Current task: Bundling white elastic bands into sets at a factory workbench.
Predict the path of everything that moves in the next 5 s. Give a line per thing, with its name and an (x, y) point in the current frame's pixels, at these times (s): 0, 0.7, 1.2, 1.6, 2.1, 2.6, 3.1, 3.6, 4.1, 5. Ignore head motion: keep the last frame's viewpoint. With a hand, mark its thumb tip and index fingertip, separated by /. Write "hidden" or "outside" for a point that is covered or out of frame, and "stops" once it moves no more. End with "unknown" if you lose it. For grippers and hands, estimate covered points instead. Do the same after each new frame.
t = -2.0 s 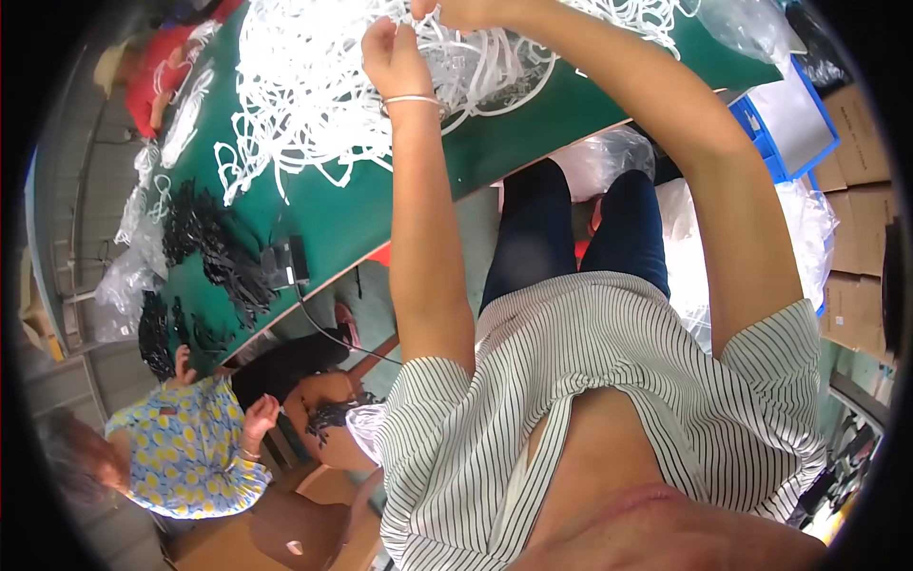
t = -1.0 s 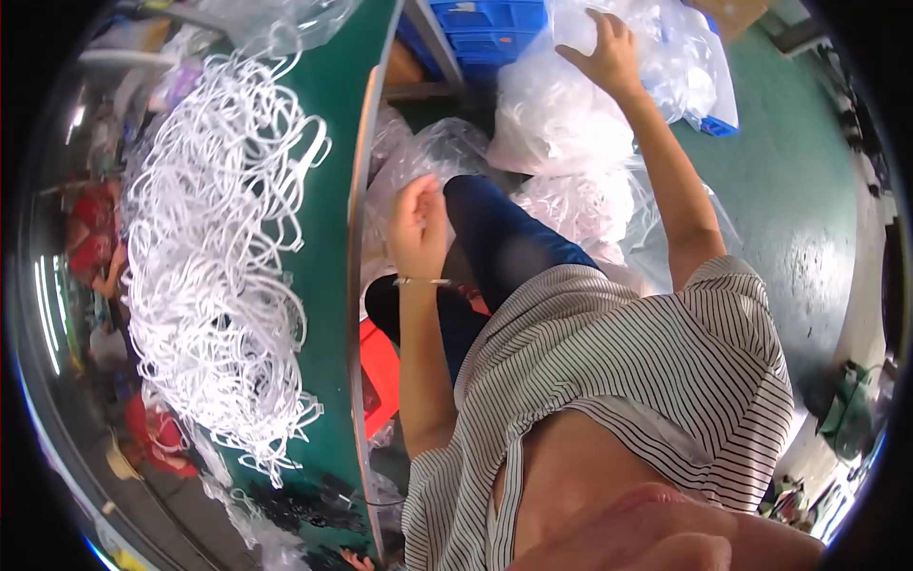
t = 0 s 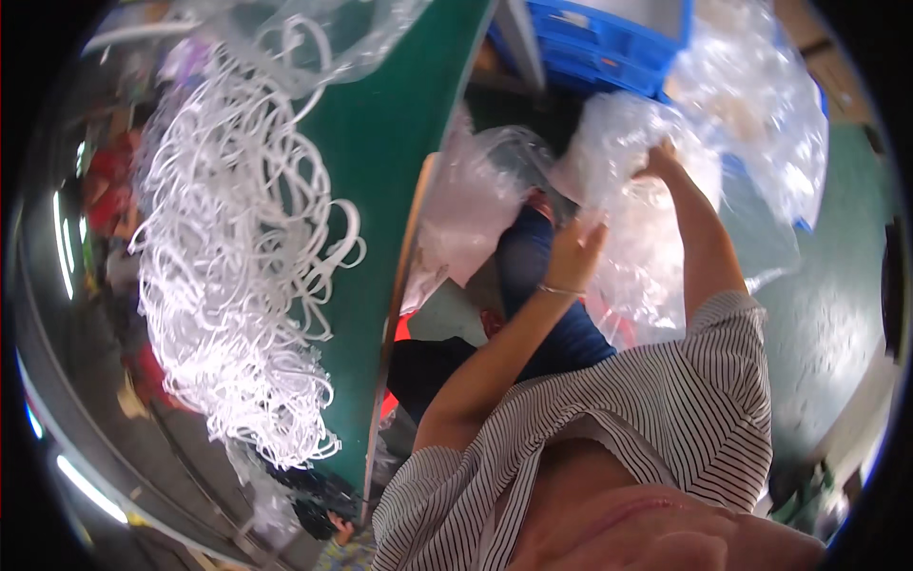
clear plastic bag of white bands: (635, 200) (644, 196) (644, 181) (643, 162) (653, 153) (665, 156) (667, 187) (637, 163) stops
empty clear plastic bag: (314, 36) (314, 36) outside outside (181, 45) stops
bunch of white elastic bands: hidden hidden hidden (700, 134) (727, 118) (770, 92) (788, 128) hidden outside (371, 6)
left hand: (604, 228)/(602, 214) (568, 231)/(504, 157) unknown
right hand: (638, 181)/(649, 128) (644, 198)/(646, 171) (661, 180)/(664, 164) (702, 168)/(703, 148) (730, 164)/(726, 139) (773, 154)/(765, 100) (850, 180)/(837, 132) unknown

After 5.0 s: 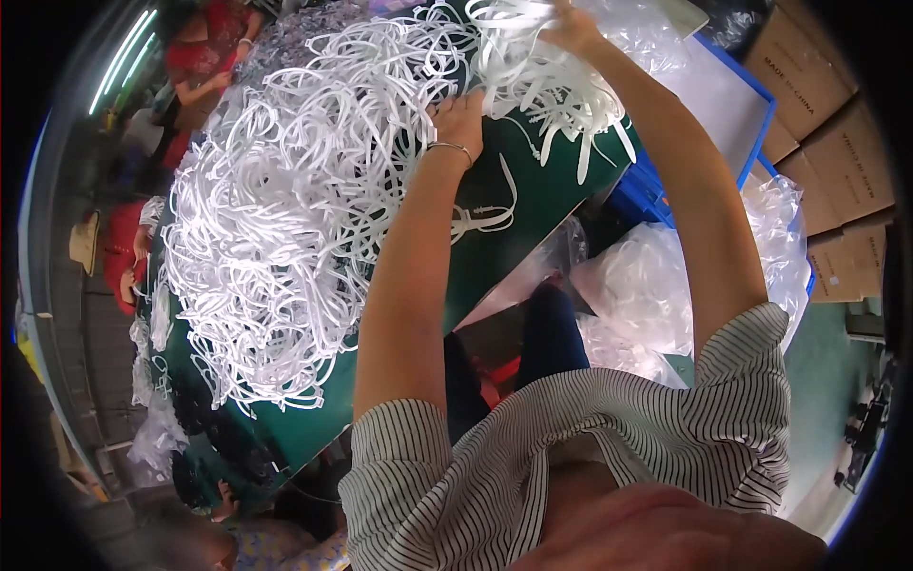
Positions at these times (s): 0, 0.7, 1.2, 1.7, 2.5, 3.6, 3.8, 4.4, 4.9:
clear plastic bag of white bands: (642, 285) (642, 285) (642, 285) (642, 285) (642, 285) (642, 285) (645, 292) (633, 300) (632, 318)
bunch of white elastic bands: (549, 71) (544, 74) (566, 85) (555, 89) stops
white elastic band: hidden hidden (505, 28) (553, 112) (533, 402) (502, 433) stops
left hand: (472, 123)/(477, 92) (490, 124)/(496, 112) (534, 81)/(457, 39) (572, 174)/(529, 98) (431, 405)/(451, 395) (480, 390)/(484, 373) (577, 373)/(570, 335) (597, 342)/(594, 339) (592, 318)/(593, 324)
right hand: (539, 41)/(540, 7) (541, 48)/(525, 33) outside outside (650, 379)/(643, 362) (659, 345)/(659, 321) (614, 369)/(610, 346) (583, 382)/(580, 370) (622, 319)/(622, 317)

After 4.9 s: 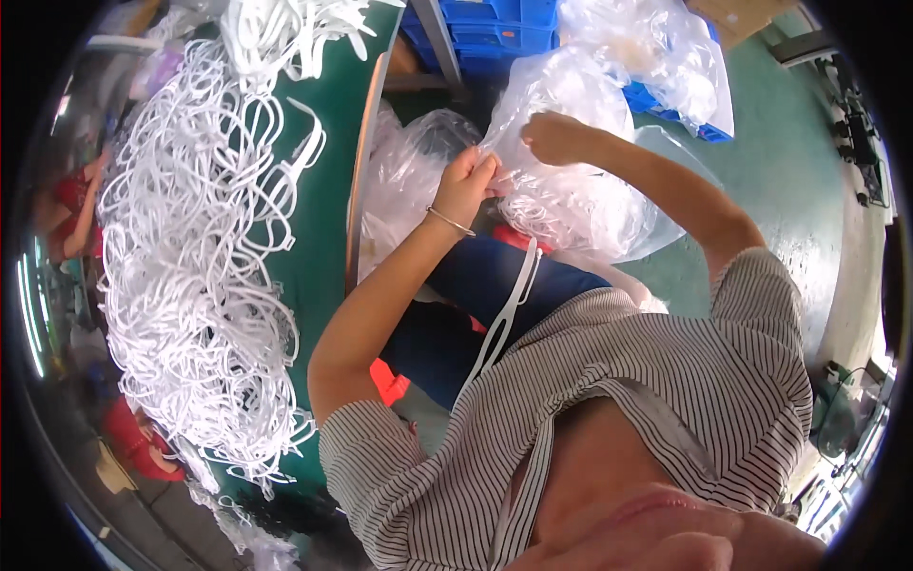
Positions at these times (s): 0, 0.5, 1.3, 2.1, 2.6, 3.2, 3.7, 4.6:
clear plastic bag of white bands: (564, 150) (570, 143) (571, 148) (566, 143) (564, 134) (571, 126) (599, 144) (601, 150)
bunch of white elastic bands: hidden hidden hidden hidden hidden hidden (583, 81) (618, 62)
left hand: (494, 157)/(501, 163) (517, 163)/(513, 174) (512, 191)/(512, 177) (505, 181)/(504, 164) (512, 157)/(507, 161) (529, 155)/(519, 162) (507, 131)/(507, 145) (517, 149)/(503, 125)
right hand: (537, 144)/(537, 145) (661, 239)/(648, 219) (523, 143)/(509, 129) (489, 132)/(477, 116) (559, 141)/(544, 118) (563, 126)/(551, 96) (609, 101)/(604, 66) (679, 53)/(668, 11)

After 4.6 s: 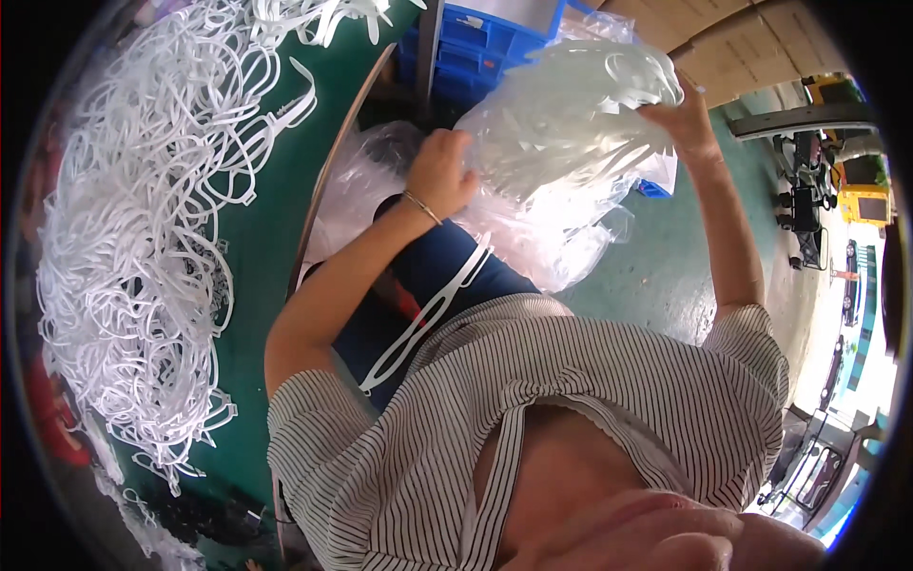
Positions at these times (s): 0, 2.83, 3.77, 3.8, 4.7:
clear plastic bag of white bands: (542, 186) (506, 180) (515, 192) (519, 194) (529, 157)
bunch of white elastic bands: (585, 103) hidden (331, 6) stops
left hand: (474, 165)/(467, 140) (446, 131)/(445, 125) (447, 142)/(442, 141) (447, 142)/(442, 143) (456, 57)/(455, 59)

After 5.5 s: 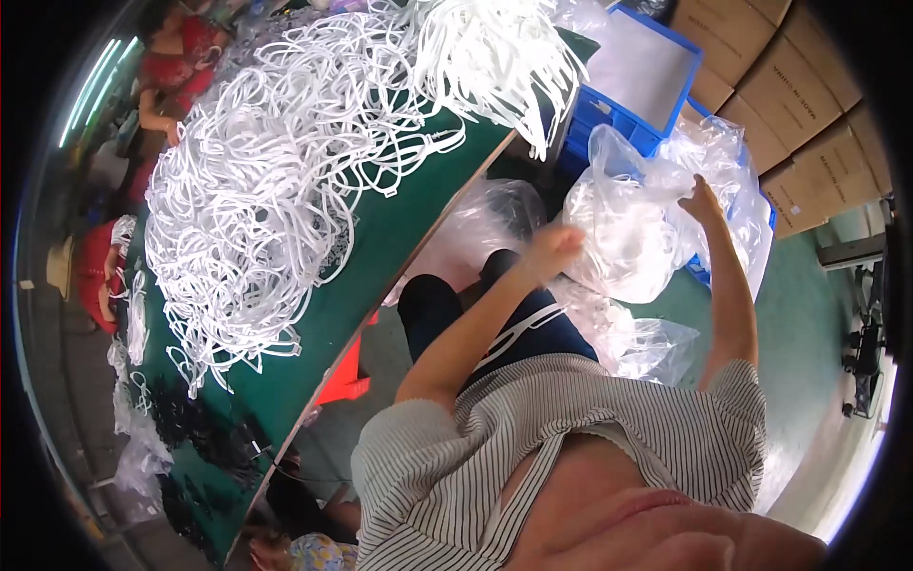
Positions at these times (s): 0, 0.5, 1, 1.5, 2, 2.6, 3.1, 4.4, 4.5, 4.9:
clear plastic bag of white bands: (622, 226) (600, 239) (594, 250) stops
white elastic band: hidden hidden (535, 79) (527, 59) (479, 103) (541, 312) (486, 366) (452, 355) (451, 351) (468, 338)
left hand: (579, 252)/(581, 239) (456, 326)/(457, 314) (469, 331)/(471, 320) (461, 251)/(466, 240) (488, 125)/(422, 81) (468, 270)/(464, 252) (424, 363)/(425, 352) (414, 383)/(405, 375) (410, 375)/(403, 367) (463, 324)/(460, 315)
right hand: (685, 200)/(697, 175) (620, 164)/(624, 138) (522, 35)/(526, 28) (512, 37)/(503, 34) (517, 71)/(490, 60) (676, 243)/(658, 229) (569, 296)/(567, 295) (561, 234)/(560, 226) (564, 164)/(566, 156) (550, 125)/(553, 121)

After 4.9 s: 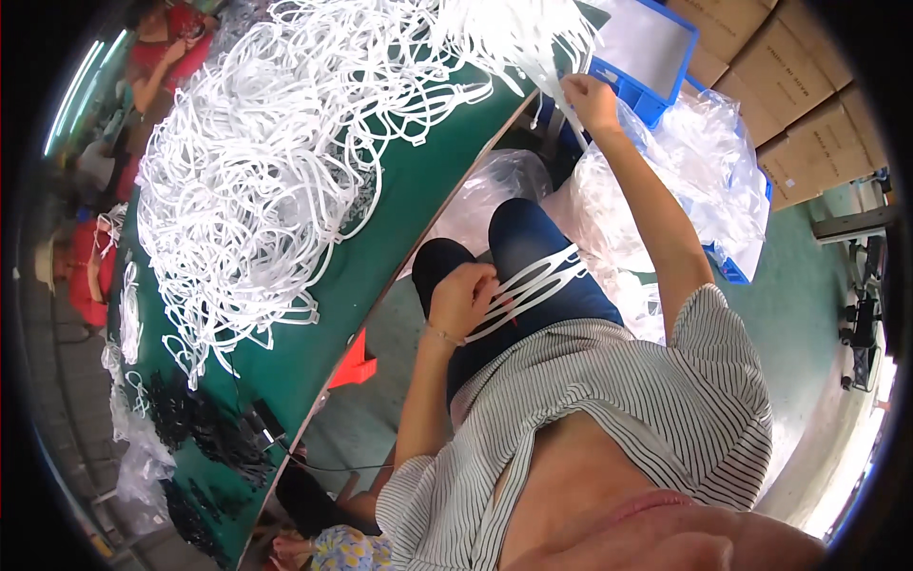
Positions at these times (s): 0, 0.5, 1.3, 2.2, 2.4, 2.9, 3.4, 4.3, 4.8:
white elastic band: (556, 89) (543, 84) (565, 164) (523, 288) stops
white elastic band: hidden hidden hidden hidden hidden outside (488, 1) (579, 70) (605, 136)
left hand: (493, 281)/(489, 271) (544, 176)/(542, 170) (483, 95)/(491, 90) (414, 348)/(411, 345) (410, 332)/(403, 325) (481, 301)/(483, 295) (495, 253)/(499, 242) (507, 49)/(511, 32) (551, 131)/(554, 99)
right hand: (564, 84)/(565, 82) (543, 75)/(549, 70) (644, 236)/(631, 226) (565, 106)/(568, 97) (551, 37)/(558, 28) outside (524, 1)/outside (644, 114)/(649, 103) (683, 173)/(677, 153)

